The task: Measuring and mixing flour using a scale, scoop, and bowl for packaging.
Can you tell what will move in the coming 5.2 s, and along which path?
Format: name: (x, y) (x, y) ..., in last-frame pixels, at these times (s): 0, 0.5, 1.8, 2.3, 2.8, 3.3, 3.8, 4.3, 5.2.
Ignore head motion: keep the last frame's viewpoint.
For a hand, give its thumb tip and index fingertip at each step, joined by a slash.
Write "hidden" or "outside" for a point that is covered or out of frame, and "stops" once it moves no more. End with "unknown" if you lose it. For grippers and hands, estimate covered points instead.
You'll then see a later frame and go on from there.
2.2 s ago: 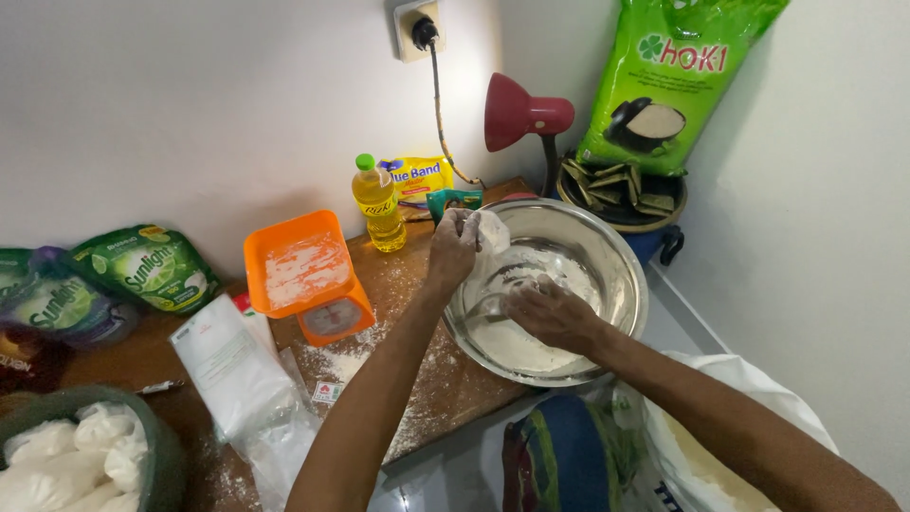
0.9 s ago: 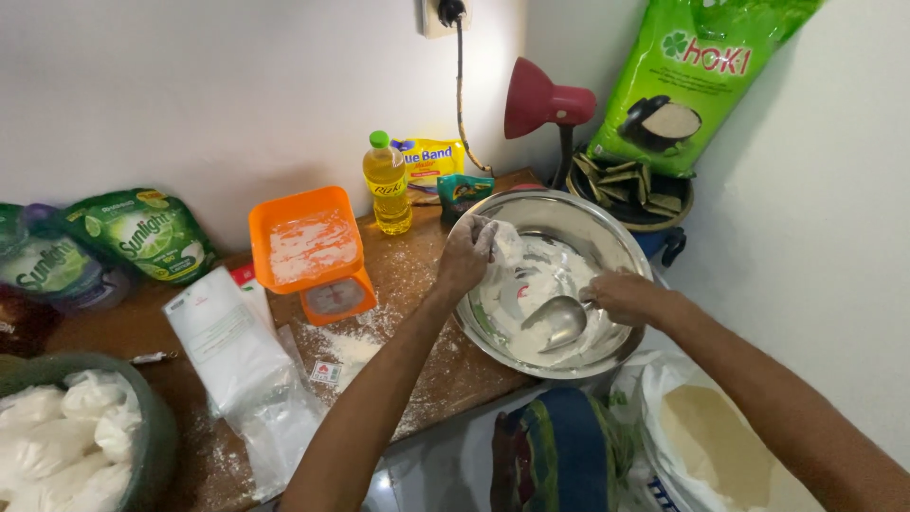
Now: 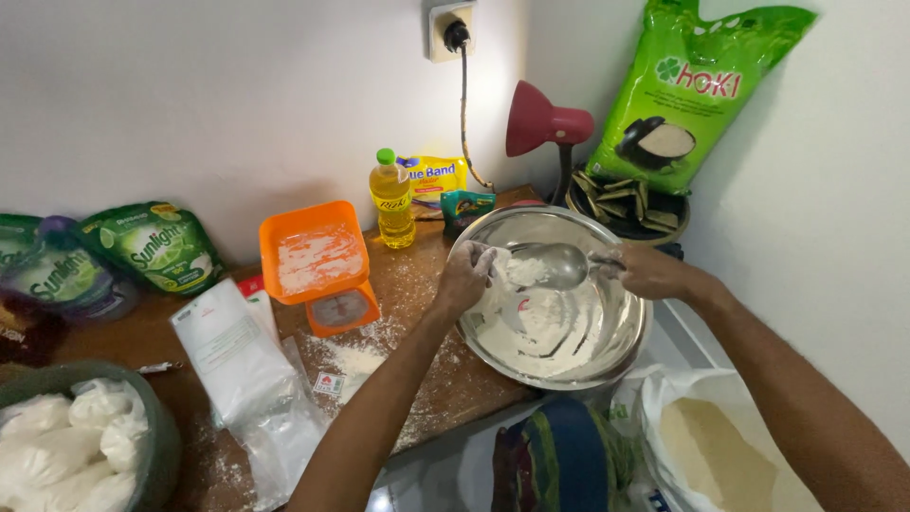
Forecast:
small clear plastic bag of flour: (496, 273) (494, 280) (491, 266) (492, 259) (497, 257) (503, 256) (506, 257) (503, 256) (509, 296)
metal scoop: (555, 266) (517, 262) (575, 276) (524, 270) (529, 298) (524, 309) (514, 326) (510, 346) (550, 272)
left hand: (494, 251)/(492, 255) (490, 252)/(487, 256) (484, 239)/(483, 245) (485, 234)/(482, 237) (489, 227)/(490, 232) (493, 228)/(493, 234) (497, 230)/(496, 235) (495, 231)/(494, 236) (512, 270)/(508, 272)
right hand: (595, 269)/(590, 268) (546, 256)/(549, 253) (602, 274)/(607, 285) (547, 261)/(556, 261) (547, 286)/(558, 280) (550, 335)/(551, 314) (529, 359)/(549, 352) (532, 359)/(549, 370) (579, 264)/(598, 279)

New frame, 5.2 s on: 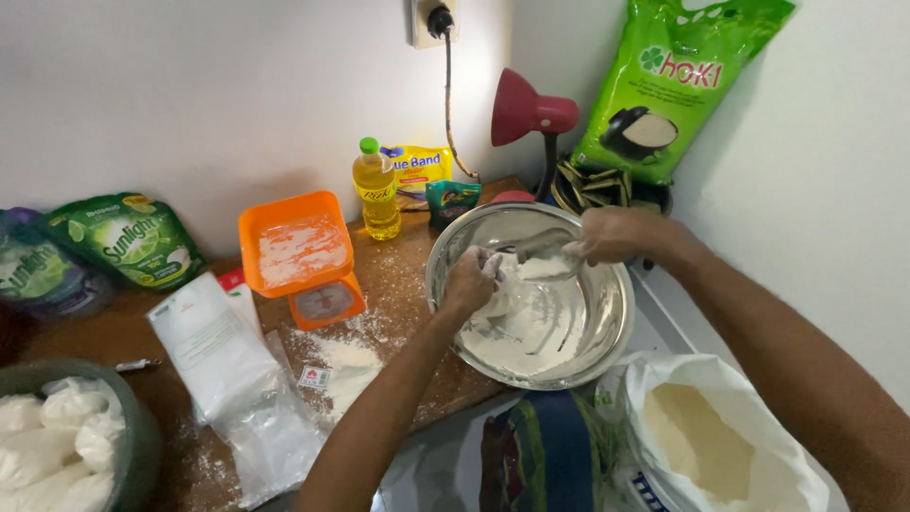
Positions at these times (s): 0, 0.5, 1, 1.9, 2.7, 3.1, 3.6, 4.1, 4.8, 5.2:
small clear plastic bag of flour: (499, 284) (494, 292) (499, 287) (509, 270) (503, 258) (394, 192) (289, 201) (298, 209) stops
metal scoop: (540, 260) (514, 249) (540, 283) (536, 304) stops
left hand: (502, 259)/(498, 261) (485, 269)/(475, 272) (493, 269)/(484, 267) (501, 242)/(498, 243) (501, 237)/(484, 225) (370, 148)/(364, 141) (268, 160)/(259, 158) (272, 176)/(265, 178) (263, 163)/(266, 166) (273, 177)/(254, 172)
right hand: (569, 252)/(588, 267) (532, 253)/(546, 252) (568, 306)/(577, 313) (514, 254)/(517, 261) (512, 226)/(516, 222) (408, 132)/(415, 132) (294, 149)/(303, 151) (294, 166)/(311, 169) (299, 155)/(307, 155) (293, 167)/(315, 164)

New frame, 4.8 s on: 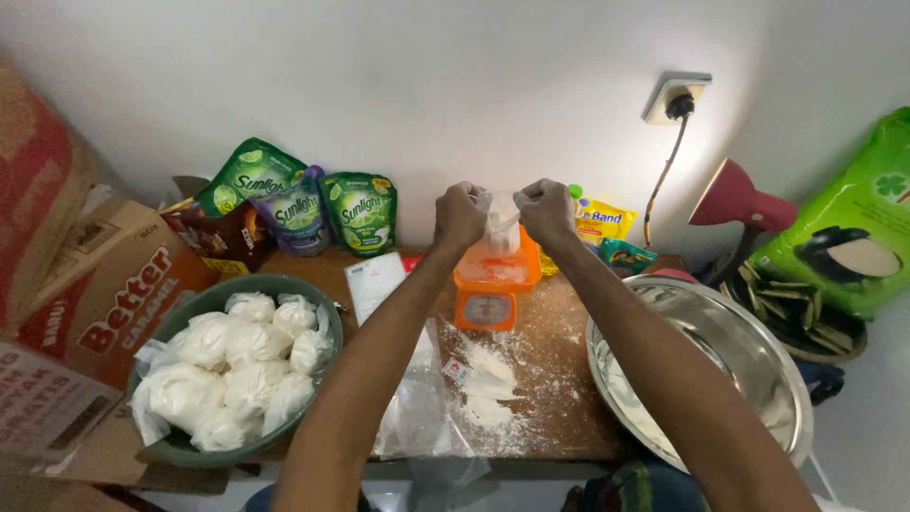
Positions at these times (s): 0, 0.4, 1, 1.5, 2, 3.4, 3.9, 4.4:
small clear plastic bag of flour: (500, 228) (501, 234) (502, 238) (530, 215) (648, 336) (629, 337) (634, 330) (674, 299)
metal scoop: (704, 401) (704, 401) (704, 401) (704, 401) (704, 401) (675, 380) (717, 358) (648, 399)
left hand: (487, 193)/(484, 196) (493, 206)/(473, 198) (496, 211)/(473, 207) (525, 180)/(521, 183) (639, 290)/(635, 284) (617, 315)/(611, 311) (624, 306)/(620, 305) (670, 274)/(662, 273)
right hand: (518, 194)/(521, 196) (510, 203)/(524, 205) (507, 207)/(528, 208) (553, 181)/(562, 180) (690, 306)/(695, 299) (674, 406)/(683, 413) (741, 379)/(742, 362) (688, 402)/(673, 383)

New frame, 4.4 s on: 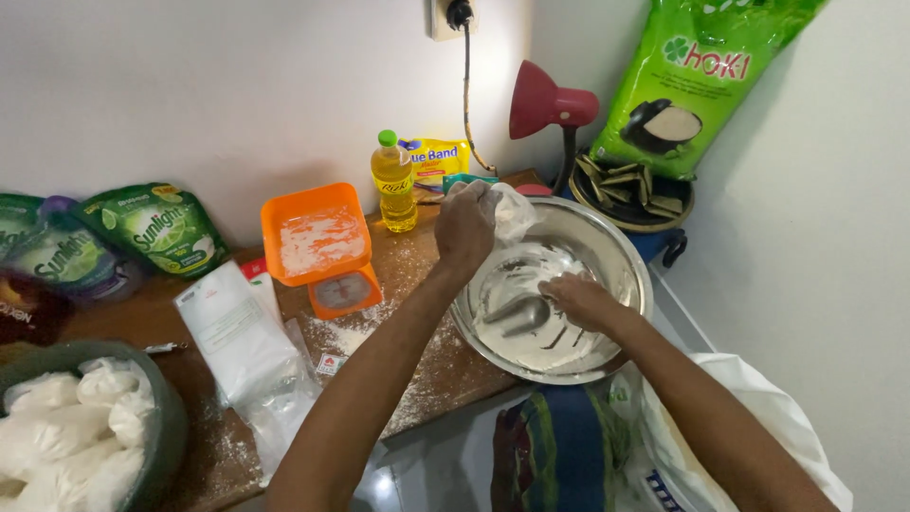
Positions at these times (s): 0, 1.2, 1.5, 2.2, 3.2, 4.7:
small clear plastic bag of flour: (510, 216) (510, 238) (507, 239) (509, 239) (511, 240) (498, 266)
metal scoop: (523, 314) (530, 270) (526, 275) (530, 269) (564, 287) (559, 327)
left hand: (499, 193)/(493, 194) (502, 215)/(499, 213) (495, 219)/(496, 216) (498, 219)/(499, 216) (500, 220)/(502, 213) (489, 242)/(493, 243)
right hand: (558, 304)/(543, 291) (564, 274)/(567, 278) (552, 283)/(558, 286) (562, 278)/(565, 280) (591, 287)/(597, 291) (576, 314)/(585, 317)

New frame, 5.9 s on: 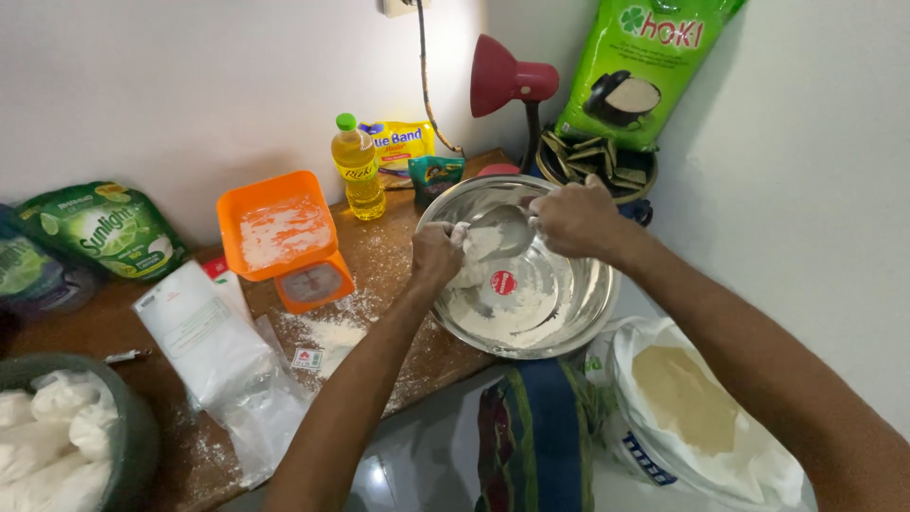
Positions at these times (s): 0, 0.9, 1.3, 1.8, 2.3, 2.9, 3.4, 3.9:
small clear plastic bag of flour: (469, 255) (464, 251) (462, 254) (458, 243) (452, 235) (462, 258) (460, 253) (457, 242)
metal scoop: (502, 233) (568, 270) (541, 301) (485, 296) (482, 282) (502, 235) (543, 239) (575, 289)
left hand: (465, 230)/(467, 238) (455, 226)/(454, 226) (451, 228)/(451, 227) (446, 216)/(452, 219) (445, 210)/(448, 215) (460, 230)/(459, 234) (451, 226)/(455, 231) (449, 216)/(451, 219)
right hand: (539, 232)/(545, 227) (583, 237)/(590, 251) (563, 282)/(565, 286) (521, 298)/(514, 299) (529, 281)/(520, 287) (555, 241)/(553, 229) (567, 208)/(578, 228) (587, 261)/(585, 261)

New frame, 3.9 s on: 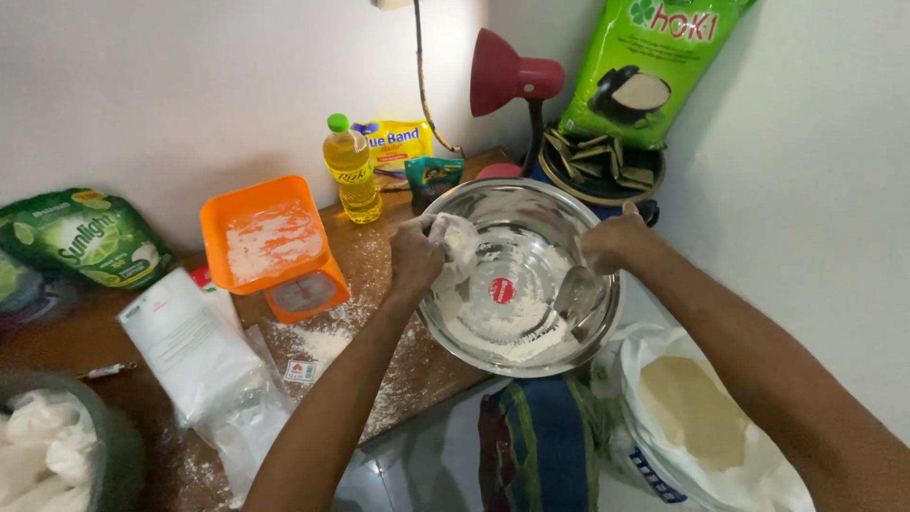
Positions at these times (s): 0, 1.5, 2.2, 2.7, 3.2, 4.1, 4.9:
small clear plastic bag of flour: (456, 246) (455, 226) (476, 251) (468, 267) (465, 237) (460, 213) (478, 207)
metal scoop: (579, 293) (474, 288) (554, 248) (500, 245) (549, 285) (472, 279) (530, 240)
left hand: (447, 219)/(450, 222) (443, 198)/(447, 200) (469, 227)/(472, 227) (469, 241)/(468, 245) (463, 210)/(464, 208) (448, 184)/(449, 184) (469, 175)/(468, 173)
right hand: (591, 265)/(589, 264) (516, 300)/(506, 292) (602, 248)/(596, 237) (540, 233)/(543, 233) (587, 282)/(594, 290) (482, 309)/(486, 306) (548, 272)/(548, 271)

